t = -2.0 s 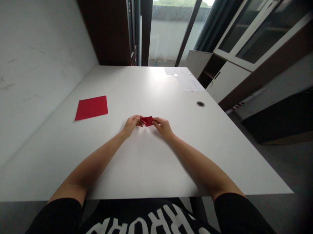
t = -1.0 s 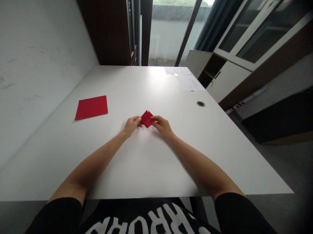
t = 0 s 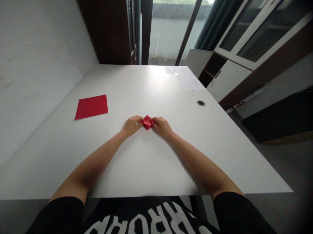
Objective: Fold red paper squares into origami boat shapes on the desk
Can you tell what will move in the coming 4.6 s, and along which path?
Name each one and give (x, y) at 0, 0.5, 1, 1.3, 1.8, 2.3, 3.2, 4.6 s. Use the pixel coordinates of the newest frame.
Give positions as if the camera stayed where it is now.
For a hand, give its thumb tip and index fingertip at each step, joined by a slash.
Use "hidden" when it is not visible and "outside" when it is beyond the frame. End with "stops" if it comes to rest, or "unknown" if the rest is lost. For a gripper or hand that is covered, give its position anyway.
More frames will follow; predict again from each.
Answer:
folded red origami paper: (147, 122) (148, 124) (148, 125) (148, 125) (148, 125) (148, 126) (149, 127) (152, 118)

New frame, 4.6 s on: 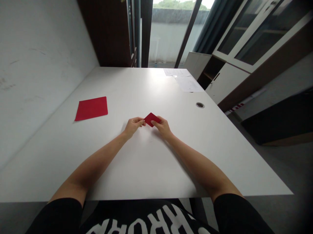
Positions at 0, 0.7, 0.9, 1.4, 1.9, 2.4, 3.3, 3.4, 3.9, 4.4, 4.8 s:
folded red origami paper: (152, 120) (152, 120) (150, 122) (146, 128) (147, 128) (147, 126) stops
left hand: (145, 121)/(146, 121) (146, 122)/(146, 122) (144, 123)/(146, 122) (142, 125)/(145, 126) (142, 129)/(145, 130) (143, 129)/(143, 129) (142, 125)/(145, 125) (142, 125)/(145, 126) (144, 128)/(147, 125) (144, 126)/(145, 125) (145, 126)/(144, 126)
right hand: (151, 121)/(152, 121) (151, 122)/(152, 122) (150, 123)/(150, 125) (148, 129)/(147, 130) (150, 130)/(148, 130) (151, 128)/(150, 129) (153, 125)/(152, 126) (153, 125)/(152, 126) (150, 127)/(147, 123) (150, 128)/(147, 124) (149, 128)/(148, 126)

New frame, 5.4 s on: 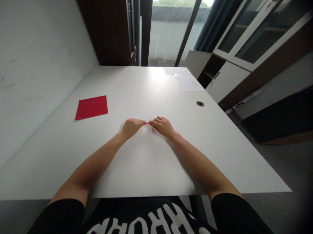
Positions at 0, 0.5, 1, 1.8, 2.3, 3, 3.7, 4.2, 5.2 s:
right hand: (151, 125)/(150, 124) (153, 125)/(150, 123) (151, 126)/(149, 124) (149, 126)/(148, 126) (149, 126)/(148, 127) (148, 127)/(153, 131) (151, 122)/(154, 127) (150, 123)/(154, 128) (150, 125)/(155, 130)

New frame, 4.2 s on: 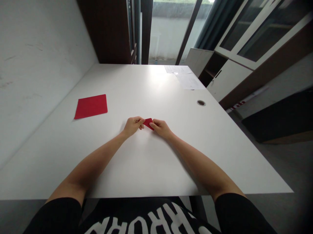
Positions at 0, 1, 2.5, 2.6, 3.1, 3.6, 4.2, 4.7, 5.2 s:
right hand: (151, 123)/(154, 128) (150, 124)/(155, 129) (151, 124)/(149, 123) (152, 124)/(150, 123) (152, 123)/(151, 121) (153, 123)/(152, 121) (148, 125)/(150, 121) (147, 128)/(148, 127) (146, 129)/(147, 130)

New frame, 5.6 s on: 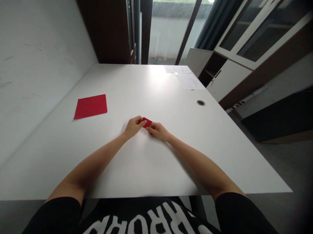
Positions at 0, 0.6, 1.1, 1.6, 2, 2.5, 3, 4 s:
left hand: (146, 121)/(143, 124) (144, 120)/(145, 122) (144, 121)/(145, 119) (145, 123)/(145, 123) (146, 124)/(146, 124) (145, 123)/(146, 124) (142, 118)/(142, 119) (139, 115)/(138, 116)
right hand: (146, 129)/(149, 132) (151, 122)/(151, 124) (151, 122)/(150, 124) (150, 124)/(148, 124) (149, 124)/(149, 126) (150, 124)/(150, 126) (154, 121)/(153, 122) (156, 118)/(156, 116)

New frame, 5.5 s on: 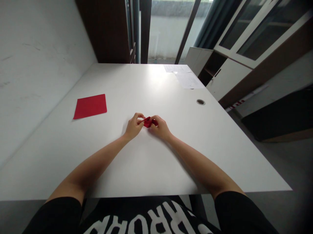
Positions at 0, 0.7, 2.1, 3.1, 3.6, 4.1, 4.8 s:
right hand: (153, 125)/(150, 122) (151, 124)/(149, 122) (149, 124)/(147, 120) (149, 126)/(148, 121) (153, 119)/(153, 119) (154, 120)/(156, 119) (151, 123)/(149, 121)

